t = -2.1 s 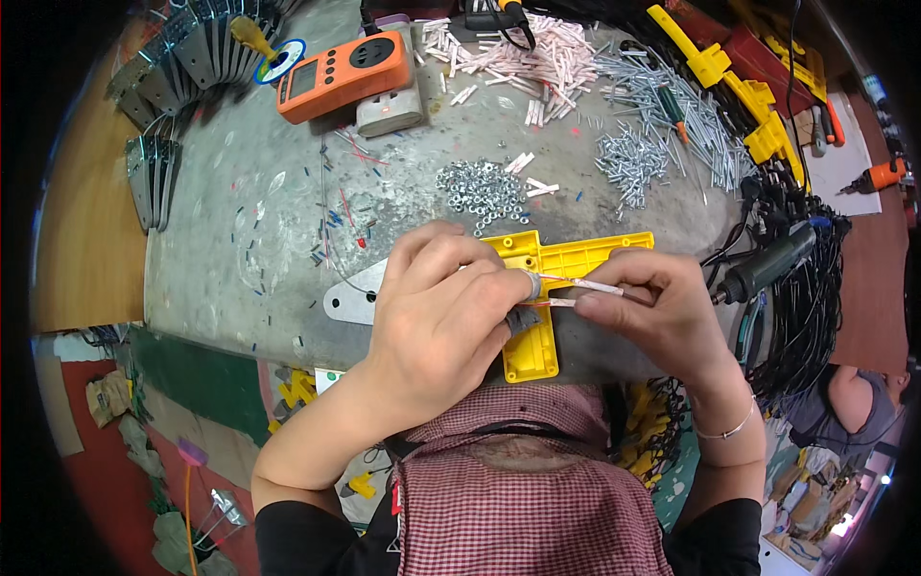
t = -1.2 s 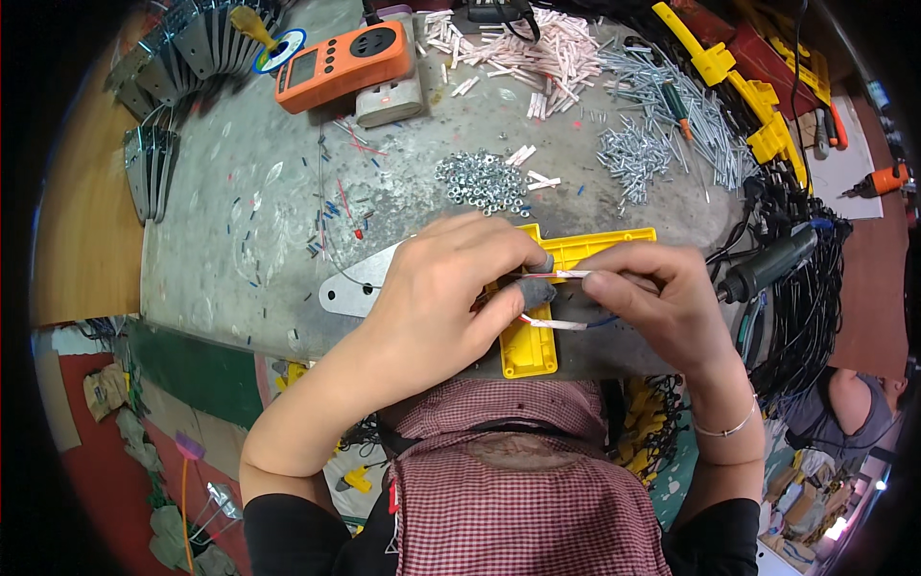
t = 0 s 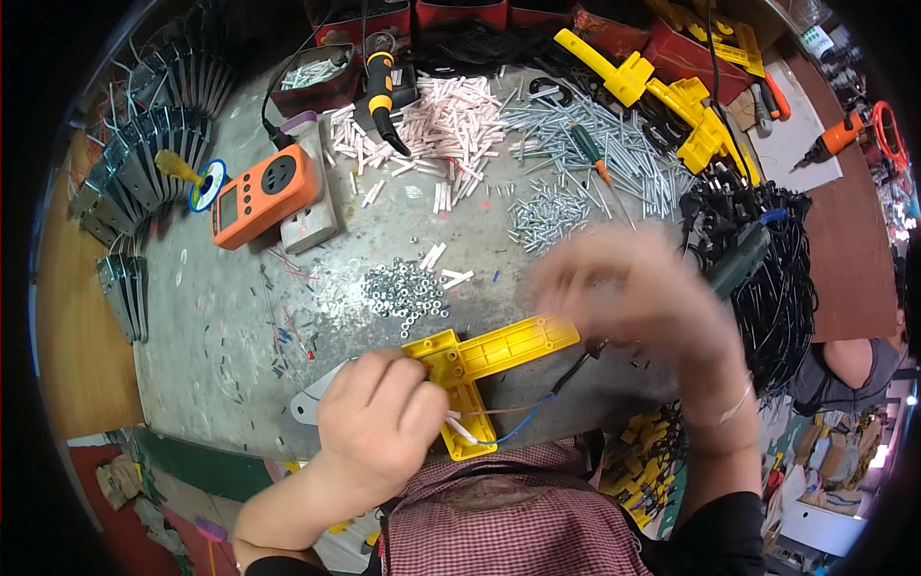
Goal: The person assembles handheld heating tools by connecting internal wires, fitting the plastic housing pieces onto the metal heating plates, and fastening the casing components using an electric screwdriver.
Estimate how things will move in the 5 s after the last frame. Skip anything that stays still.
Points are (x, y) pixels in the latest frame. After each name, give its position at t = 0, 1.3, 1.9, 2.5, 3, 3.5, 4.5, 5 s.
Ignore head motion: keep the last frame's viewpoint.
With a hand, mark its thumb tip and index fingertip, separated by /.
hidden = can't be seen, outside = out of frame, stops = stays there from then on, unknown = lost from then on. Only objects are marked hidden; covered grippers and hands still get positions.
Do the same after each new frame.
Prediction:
heating tool with metal plate and yellow housing: (443, 369) (458, 358) (420, 348) (420, 348) (444, 359) (446, 359) (435, 359) (434, 359)
yellow plastic housing cover: (627, 78) (627, 78) (627, 78) (627, 78) (627, 78) (627, 78) (627, 78) (643, 68)
small green and orange screwdriver: (590, 150) (588, 331) hidden hidden (609, 173) stops
black power cord: (581, 360) (581, 360) (581, 360) (581, 360) (581, 360) (581, 360) (684, 278) (637, 331)
left hand: (436, 411)/(423, 398) (453, 387)/(441, 377) (445, 365)/(430, 307) (600, 330)/(573, 291) (487, 456)/(490, 387) (486, 434)/(479, 394) (462, 421)/(476, 377) (465, 424)/(485, 363)
right hand: (544, 308)/(537, 289) (603, 229)/(589, 357) (440, 336)/(464, 375) (590, 229)/(535, 251) (535, 327)/(494, 311) (544, 340)/(503, 323) (600, 336)/(596, 327) (659, 99)/(641, 70)

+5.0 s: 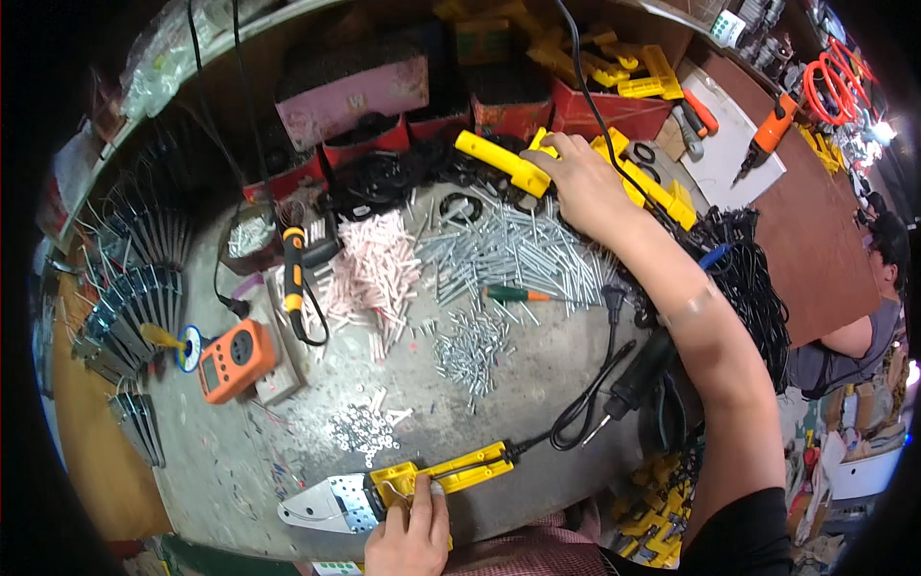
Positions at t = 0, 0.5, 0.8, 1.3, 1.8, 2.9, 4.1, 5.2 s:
heating tool with metal plate and yellow housing: (397, 485) (399, 488) (401, 480) (405, 478) (405, 484) (394, 494) (393, 506) (420, 495)
yellow plastic housing cover: (532, 167) (549, 334) (566, 372) (578, 432) (448, 506) (405, 492) (404, 503) (423, 492)
left hand: (433, 530)/(434, 486) (433, 534)/(433, 495) (434, 523)/(433, 488) (438, 521)/(437, 489) (423, 536)/(419, 510) (445, 562)/(437, 527) (452, 558)/(441, 537) (461, 546)/(469, 532)
right hand: (557, 192)/(533, 167) (559, 349)/(583, 318) (589, 336)/(580, 323) (533, 450)/(528, 400) (463, 485)/(446, 457) (448, 463)/(441, 450) (443, 479)/(459, 464) (456, 383)/(456, 375)

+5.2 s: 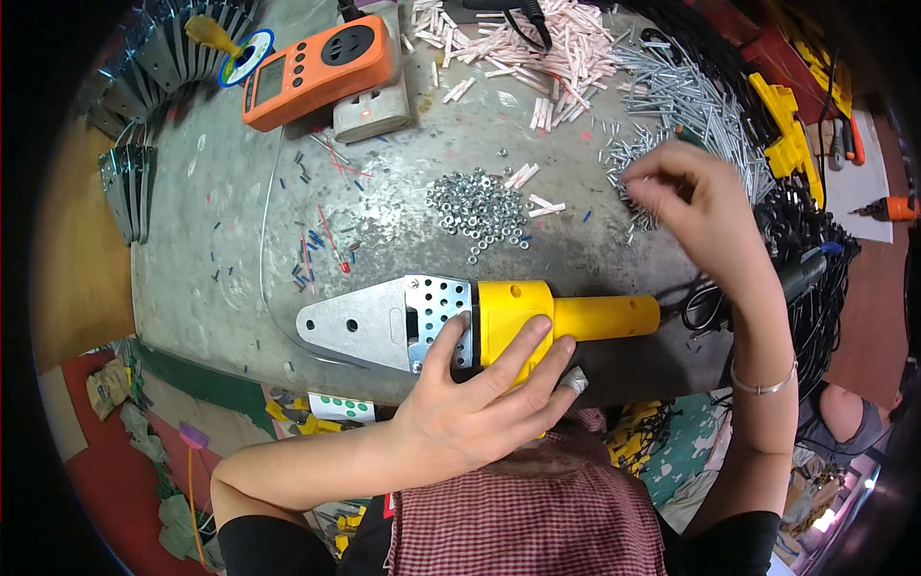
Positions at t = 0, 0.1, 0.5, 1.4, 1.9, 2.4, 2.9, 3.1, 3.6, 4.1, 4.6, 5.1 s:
heating tool with metal plate and yellow housing: (504, 325) (503, 325) (504, 328) (479, 325) (479, 324) (479, 320) (478, 320) (475, 320) (477, 315) (505, 305) (510, 298) (496, 312)
yellow plastic housing cover: (518, 323) (517, 322) (518, 325) (492, 324) (490, 324) (490, 318) (488, 319) (485, 319) (489, 315) (516, 303) (520, 296) (509, 312)
short silver screw: hidden (577, 255) (515, 292) (506, 289) stops
short silver screw: hidden hidden hidden hidden hidden (628, 353) (631, 332) stops
left hand: (530, 410)/(554, 395) (530, 410)/(554, 395) (533, 408)/(557, 394) (515, 406)/(540, 389) (514, 404)/(534, 390) (513, 397)/(531, 388) (514, 402)/(531, 384) (508, 402)/(527, 388) (509, 400)/(532, 383) (498, 397)/(539, 369) (484, 399)/(545, 362) (485, 441)/(543, 361)
right hand: (633, 197)/(631, 189) (589, 248)/(588, 235) (540, 295)/(530, 280) (648, 312)/(640, 297) (656, 309)/(646, 294) (633, 359)/(649, 344) (632, 346)/(640, 325) (633, 349)/(634, 347) (678, 215)/(675, 200) (572, 422)/(562, 419) (524, 459)/(527, 444) (562, 416)/(570, 395)

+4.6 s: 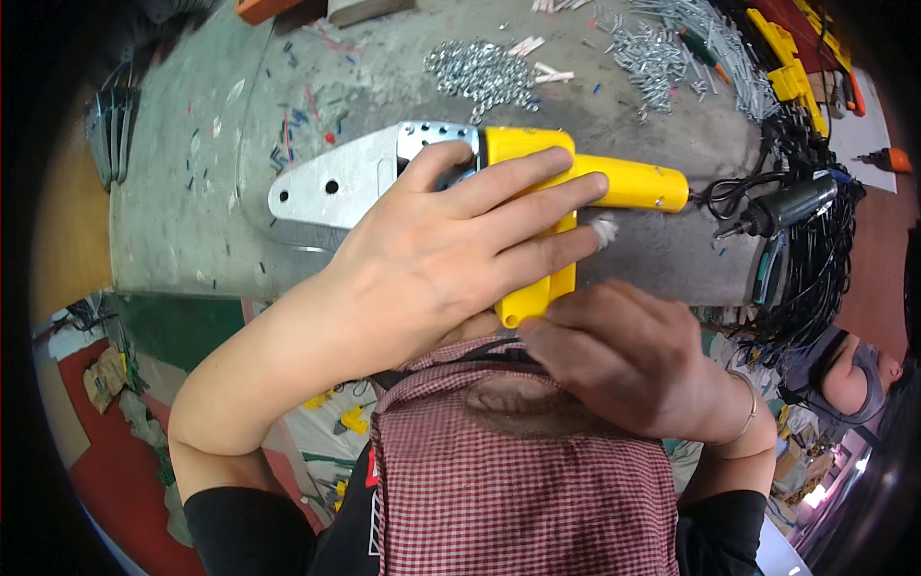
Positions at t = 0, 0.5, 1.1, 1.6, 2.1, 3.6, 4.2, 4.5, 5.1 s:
heating tool with metal plate and yellow housing: (518, 167) (503, 182) (512, 177) (526, 208) (534, 236) (559, 197) (569, 202) (564, 194) (529, 183)
yellow plastic housing cover: (530, 164) (518, 182) (524, 176) (538, 215) (541, 248) (563, 206) (574, 210) (570, 200) (543, 182)
dark green electric screwdriver: (792, 204) (792, 204) (792, 204) (792, 204) (792, 204) (792, 204) (792, 204) (791, 198) (857, 236)
long silver screw: hidden hidden hidden (679, 59) (597, 170) (593, 222) hidden hidden hidden
left hand: (491, 295)/(564, 239) (495, 347)/(562, 236) (540, 245)/(598, 195) (517, 204)/(583, 153) (516, 188)/(600, 127) (529, 160)/(595, 134) (560, 205)/(609, 174) (556, 203)/(606, 166) (578, 214)/(607, 167)
right hand: (545, 366)/(550, 339) (593, 293)/(602, 262) (652, 29)/(651, 20) (679, 58)/(678, 90) (614, 169)/(594, 124) (619, 252)/(629, 234) (678, 263)/(684, 215) (759, 196)/(810, 202) unknown

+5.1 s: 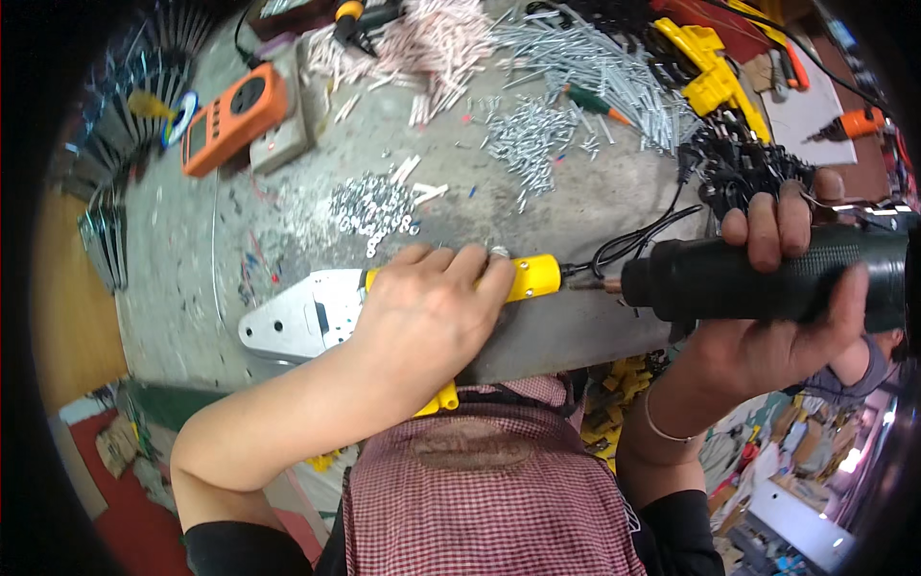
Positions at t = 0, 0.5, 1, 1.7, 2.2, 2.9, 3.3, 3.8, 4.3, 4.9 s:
heating tool with metal plate and yellow housing: (417, 300) (418, 303) (414, 299) (411, 297) (433, 305) (425, 269) (411, 276) (413, 273) (425, 270) (425, 319)
yellow plastic housing cover: (429, 297) (425, 297) (422, 296) (417, 295) (439, 299) (428, 265) (412, 275) (414, 272) (428, 264) (435, 319)
dark green electric screwdriver: (763, 276) (622, 240) (631, 293) (617, 326) (415, 316) (489, 255) (316, 513) (544, 505) (481, 498) (683, 240)
left hand: (466, 314)/(482, 271) (491, 334)/(502, 292) (489, 327)/(501, 290) (493, 320)/(505, 278) (454, 404)/(471, 363) (472, 363)/(483, 317) (453, 348)/(472, 312) (456, 351)/(465, 317) (476, 348)/(477, 320) (334, 238)/(332, 232)
right hand: (864, 282)/(811, 164) (705, 316)/(615, 169) (708, 446)/(663, 240) (671, 465)/(681, 287) outside/(362, 112) (693, 467)/(447, 170) outside/(235, 510) outside outside/(473, 539) (776, 225)/(738, 159)

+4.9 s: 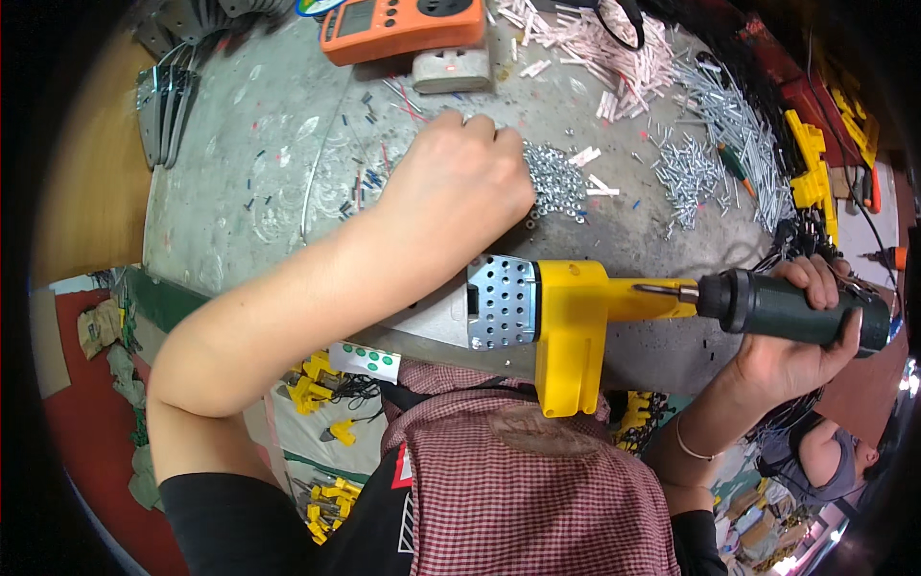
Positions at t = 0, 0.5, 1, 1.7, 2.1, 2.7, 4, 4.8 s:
heating tool with metal plate and yellow housing: (561, 302) (556, 304) (556, 309) (555, 314) (550, 311) (553, 307) (542, 309) (498, 340)
yellow plastic housing cover: (573, 305) (567, 307) (567, 312) (566, 315) (562, 312) (564, 309) (553, 313) (516, 348)
dark green electric screwdriver: (792, 310) (751, 302) (752, 298) (750, 307) (766, 344) (736, 351) (725, 356) (829, 300)
black power cord: (777, 252) (777, 252) (777, 252) (777, 252) (777, 252) (777, 252) (777, 252) (759, 302)
left hand: (489, 183)/(487, 175) (491, 306)/(494, 282) (490, 317)/(506, 287) (488, 305)/(501, 283) (483, 165)/(488, 160) (495, 356)/(485, 343) (476, 354)/(485, 336) (437, 385)/(428, 307)
right hand: (856, 323)/(845, 266) (812, 303)/(796, 264) (811, 290)/(793, 259) (814, 297)/(793, 262) (827, 356)/(819, 309) (794, 358)/(782, 319) (801, 363)/(784, 328) (784, 277)/(767, 272)

